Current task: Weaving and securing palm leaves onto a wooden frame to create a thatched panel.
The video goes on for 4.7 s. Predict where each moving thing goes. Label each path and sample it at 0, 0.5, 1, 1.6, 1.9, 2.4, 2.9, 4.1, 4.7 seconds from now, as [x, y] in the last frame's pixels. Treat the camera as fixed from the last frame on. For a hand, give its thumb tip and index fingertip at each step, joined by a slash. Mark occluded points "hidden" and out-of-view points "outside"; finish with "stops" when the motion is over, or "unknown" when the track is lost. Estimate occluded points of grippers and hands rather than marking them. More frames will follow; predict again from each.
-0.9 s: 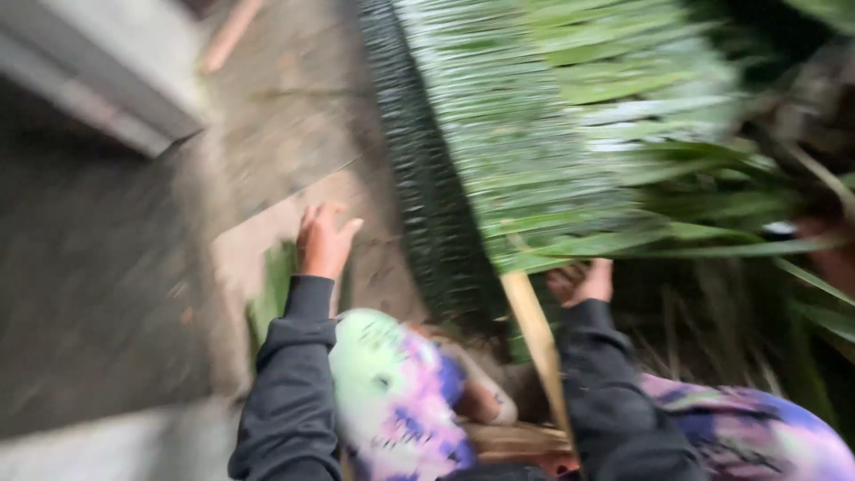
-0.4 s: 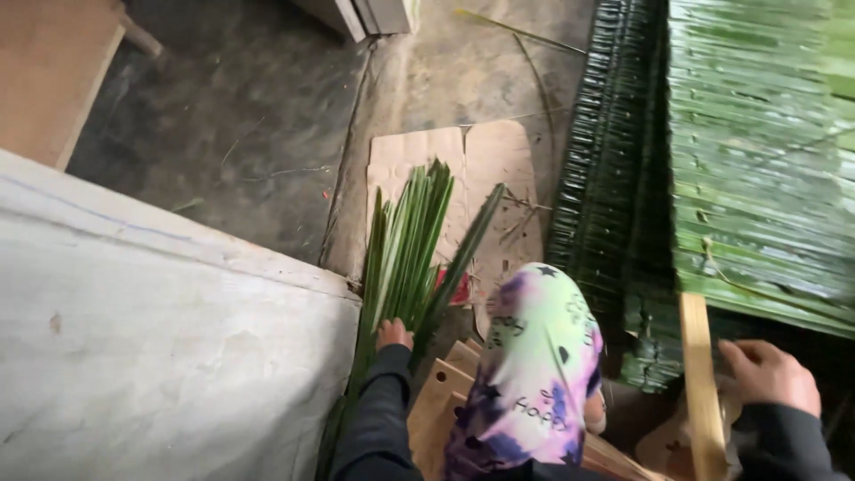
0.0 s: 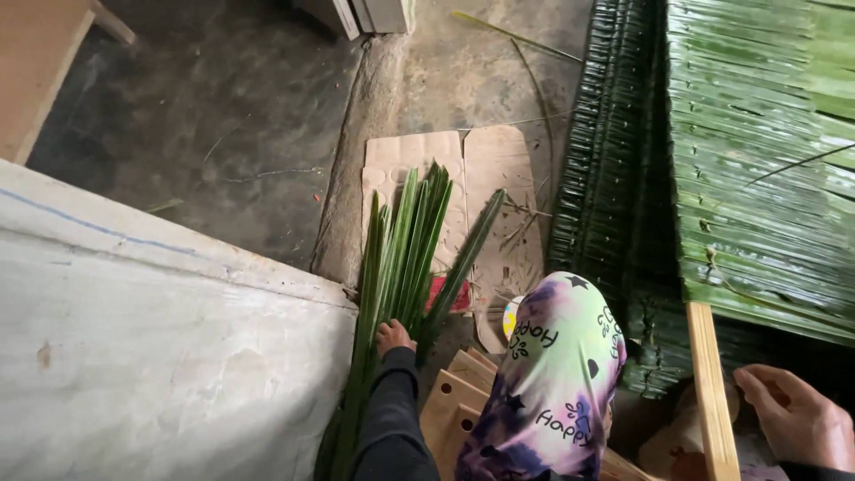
bunch of green palm leaves: [412, 267] [415, 267] [416, 269] [415, 267] [414, 260] [482, 262] [481, 288] stops
single green palm leaf: hidden hidden hidden hidden hidden hidden [431, 261] [459, 263] [459, 263]
left hand: [411, 339]/[392, 323] [396, 325]/[392, 313] [404, 324]/[393, 310] [401, 321]/[396, 313] [409, 312]/[396, 291] [468, 350]/[458, 319] [438, 313]/[429, 304] [455, 314]/[444, 295] [460, 316]/[450, 301]
right hand: [746, 382]/[754, 375] [738, 367]/[743, 358] [681, 416]/[634, 366] [570, 387]/[541, 376] [528, 344]/[507, 318] [481, 276]/[492, 258] [487, 280]/[495, 264] stops

